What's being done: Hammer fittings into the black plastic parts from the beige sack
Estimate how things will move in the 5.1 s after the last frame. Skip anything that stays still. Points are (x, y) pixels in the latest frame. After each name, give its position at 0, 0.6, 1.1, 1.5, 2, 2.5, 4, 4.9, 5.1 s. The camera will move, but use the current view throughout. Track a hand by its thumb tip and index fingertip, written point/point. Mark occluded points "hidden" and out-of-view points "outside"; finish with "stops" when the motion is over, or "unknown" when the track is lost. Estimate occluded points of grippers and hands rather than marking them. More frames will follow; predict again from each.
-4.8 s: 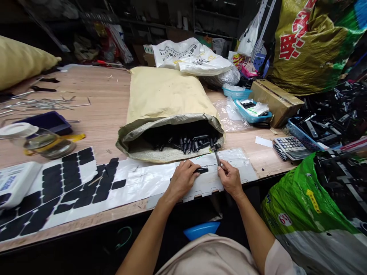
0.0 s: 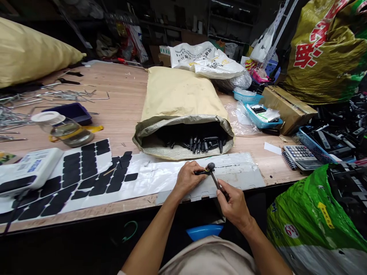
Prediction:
small hammer: (217, 182) (232, 160) (231, 161) (230, 161) (230, 160) (231, 161) (229, 164) stops
black plastic part: (202, 172) (203, 173) (214, 225) hidden hidden hidden hidden hidden hidden
left hand: (204, 175)/(206, 172) (205, 175)/(205, 171) (215, 227)/(214, 224) (204, 232)/(206, 220) (213, 141)/(213, 137) (204, 170)/(204, 166) (202, 171)/(202, 169) (205, 206)/(204, 203) (205, 217)/(206, 211)
right hand: (219, 192)/(215, 180) (230, 164)/(229, 157) (229, 162)/(227, 157) (229, 163)/(226, 158) (229, 162)/(227, 158) (229, 162)/(226, 157) (228, 168)/(227, 161) stops

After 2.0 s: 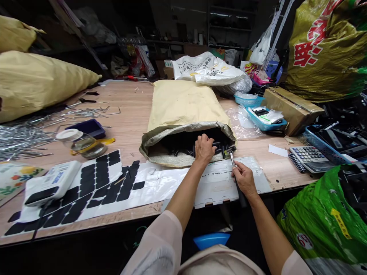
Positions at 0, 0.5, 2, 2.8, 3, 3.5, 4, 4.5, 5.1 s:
small hammer: (234, 165) (235, 166) (233, 169) (233, 169) (233, 169) (232, 168) (232, 169) (230, 174) (214, 185)
black plastic part: hidden hidden hidden hidden hidden hidden (202, 158) (208, 174) (206, 174)
left hand: (216, 147)/(215, 142) (208, 176)/(208, 172) (207, 177)/(206, 175) (211, 213)/(211, 210) (212, 224)/(213, 218) (215, 156)/(208, 157) (205, 160)/(201, 160) (207, 176)/(207, 173) (205, 177)/(204, 177)
right hand: (233, 167)/(231, 163) (233, 167)/(230, 162) (231, 173)/(230, 165) (232, 173)/(230, 166) (232, 173)/(230, 166) (232, 173)/(229, 166) (232, 172)/(229, 166) (230, 180)/(228, 170) (218, 193)/(212, 181)

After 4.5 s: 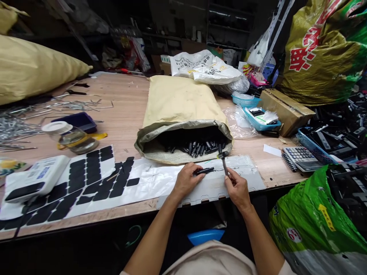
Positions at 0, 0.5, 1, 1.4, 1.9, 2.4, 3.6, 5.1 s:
small hammer: (226, 171) (210, 181) (214, 181) (229, 163) (229, 164) (228, 164) (228, 164) (214, 186)
black plastic part: (204, 171) (202, 171) (201, 171) (204, 172) (212, 223) hidden hidden hidden
black plastic part: hidden hidden hidden hidden hidden hidden (183, 154) (207, 174)
left hand: (202, 173)/(203, 170) (201, 174)/(199, 174) (202, 174)/(202, 172) (202, 174)/(202, 172) (208, 225)/(210, 222) (204, 216)/(202, 211) (183, 157)/(184, 157) (205, 176)/(204, 162)
right hand: (226, 177)/(224, 168) (213, 189)/(208, 178) (217, 189)/(213, 178) (228, 165)/(226, 159) (228, 166)/(225, 160) (227, 166)/(224, 161) (227, 165)/(224, 160) (217, 193)/(212, 182)

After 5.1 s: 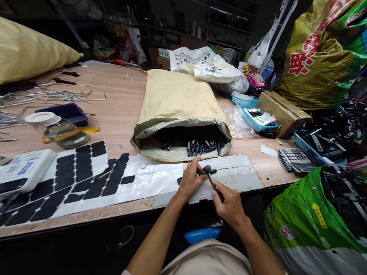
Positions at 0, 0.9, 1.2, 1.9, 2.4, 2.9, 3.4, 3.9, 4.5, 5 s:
small hammer: (213, 185) (231, 166) (229, 168) (229, 168) (229, 168) (225, 172) (215, 181) (219, 178) (228, 166) (227, 166)
black plastic part: (206, 173) (208, 172) (212, 222) hidden hidden hidden hidden hidden hidden hidden
black plastic part: hidden hidden hidden hidden (196, 158) (205, 168) (203, 168) (204, 168) (214, 210) hidden
left hand: (204, 175)/(204, 161) (207, 174)/(207, 167) (209, 224)/(216, 219) (191, 148)/(188, 150) (199, 160)/(198, 159) (206, 169)/(207, 166) (204, 169)/(207, 170) (204, 169)/(208, 167) (213, 213)/(216, 210) (218, 218)/(219, 215)
right hand: (217, 193)/(212, 181) (229, 169)/(228, 162) (228, 170)/(227, 164) (228, 171)/(227, 164) (228, 171)/(227, 163) (225, 180)/(224, 170) (217, 188)/(213, 176) (221, 184)/(218, 174) (226, 167)/(224, 161) (225, 167)/(223, 162)

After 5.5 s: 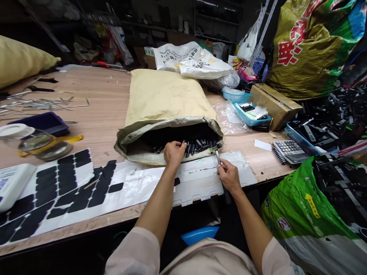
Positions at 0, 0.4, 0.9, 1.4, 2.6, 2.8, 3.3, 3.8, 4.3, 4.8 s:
small hammer: (220, 163) (219, 163) (205, 181) (209, 179) (219, 164) (218, 165) (218, 163) (219, 164) (211, 175) (206, 179)
left hand: (184, 143)/(181, 147) (193, 172)/(193, 169) (193, 171)/(195, 169) (193, 171)/(196, 168) (197, 218)/(198, 210) (208, 231)/(209, 229) (185, 148)/(183, 151) (192, 169)/(193, 166) stops
right hand: (218, 165)/(216, 159) (218, 166)/(216, 159) (208, 188)/(202, 176) (210, 186)/(205, 173) (217, 166)/(215, 161) (217, 167)/(215, 161) (217, 166)/(214, 160) (217, 166)/(215, 161) (211, 180)/(208, 170) (207, 187)/(203, 175)

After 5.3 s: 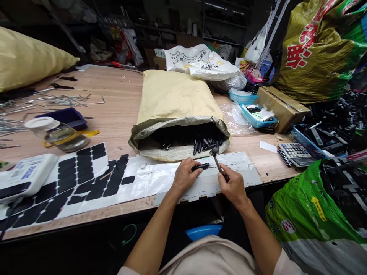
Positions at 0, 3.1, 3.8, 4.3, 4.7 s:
small hammer: (220, 168) (227, 163) (226, 160) (227, 163) (215, 177)
right hand: (220, 174)/(218, 164) (225, 164)/(223, 159) (226, 163)/(223, 158) (226, 166)/(223, 160) (216, 185)/(212, 173)

